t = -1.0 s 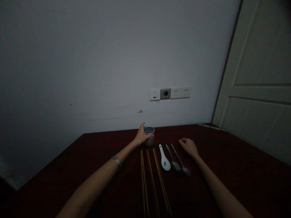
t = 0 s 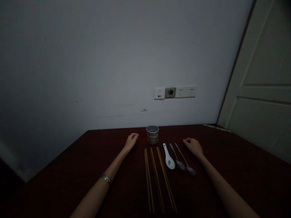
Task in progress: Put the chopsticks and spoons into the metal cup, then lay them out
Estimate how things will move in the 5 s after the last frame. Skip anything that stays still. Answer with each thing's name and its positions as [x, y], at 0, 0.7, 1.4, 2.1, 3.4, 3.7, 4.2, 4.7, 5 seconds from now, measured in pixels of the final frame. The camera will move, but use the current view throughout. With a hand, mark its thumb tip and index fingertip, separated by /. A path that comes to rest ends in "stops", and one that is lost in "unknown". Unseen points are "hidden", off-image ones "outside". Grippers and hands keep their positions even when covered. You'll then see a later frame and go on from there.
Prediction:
pair of wooden chopsticks: [149, 178] [149, 178] [149, 178] [149, 178] [145, 162] [146, 160] [152, 144] [152, 146] [151, 147]
left hand: [139, 135]/[139, 136] [140, 149]/[140, 154] [148, 153]/[143, 154] [149, 154]/[146, 154] [142, 134]/[140, 136] [143, 133]/[140, 134] [149, 123]/[150, 126] [153, 128]/[154, 130] [151, 128]/[152, 130]
right hand: [184, 140]/[184, 144] [184, 140]/[185, 145] [184, 141]/[185, 145] [184, 141]/[185, 145] [140, 151]/[139, 153] [140, 150]/[140, 152] [150, 140]/[147, 138] [150, 142]/[147, 143] [151, 139]/[149, 139]

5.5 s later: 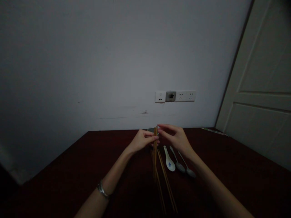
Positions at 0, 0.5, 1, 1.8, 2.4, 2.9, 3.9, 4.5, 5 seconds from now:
pair of wooden chopsticks: [155, 153] [157, 154] [157, 155] [156, 157] [157, 157] [157, 157] [152, 130] [157, 134] [148, 115]
left hand: [159, 138]/[160, 141] [160, 139]/[162, 142] [160, 140]/[162, 143] [161, 140]/[162, 145] [161, 141]/[162, 145] [160, 141]/[163, 145] [136, 124]/[136, 124] [140, 128]/[141, 127] [138, 105]/[139, 107]
right hand: [160, 131]/[157, 126] [160, 132]/[156, 128] [159, 135]/[156, 129] [160, 135]/[156, 130] [160, 134]/[156, 130] [160, 134]/[156, 128] [151, 138]/[149, 135] [157, 135]/[155, 135] [148, 140]/[145, 138]

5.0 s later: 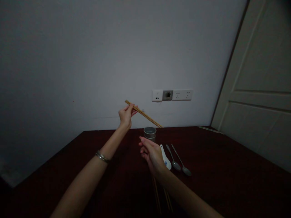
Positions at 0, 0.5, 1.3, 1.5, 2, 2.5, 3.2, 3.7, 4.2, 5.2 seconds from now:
pair of wooden chopsticks: [144, 114] [145, 107] [150, 111] [150, 112] [149, 115] [148, 120] [148, 123] stops
left hand: [134, 104]/[135, 106] [143, 94]/[143, 96] [152, 101]/[153, 104] [153, 101]/[153, 104] [152, 104]/[151, 104] [152, 111]/[150, 110] [151, 116]/[149, 115] [150, 116]/[149, 115] [150, 116]/[149, 116] [150, 118]/[149, 118]
right hand: [143, 139]/[140, 138] [183, 116]/[180, 115] [150, 117]/[150, 116] [149, 117]/[148, 117] [148, 119]/[148, 119] [148, 123]/[148, 122] [159, 124]/[157, 123] [156, 128]/[155, 123] [147, 136]/[151, 121] [147, 136]/[151, 121]

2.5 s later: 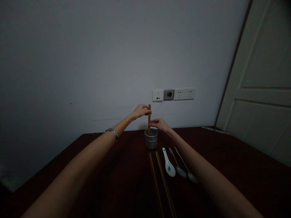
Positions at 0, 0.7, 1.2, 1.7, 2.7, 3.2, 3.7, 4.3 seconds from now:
left hand: [152, 112]/[151, 111] [152, 117]/[150, 117] [151, 117]/[150, 117] [151, 118]/[150, 118] [151, 119]/[150, 120] [150, 119]/[147, 115] [124, 110]/[126, 113] [137, 137]/[138, 141]
right hand: [149, 125]/[149, 124] [160, 126]/[159, 125] [158, 130]/[156, 125] [148, 140]/[152, 122] [149, 139]/[152, 123] [151, 139]/[155, 122] [173, 132]/[172, 126] [190, 139]/[187, 135]

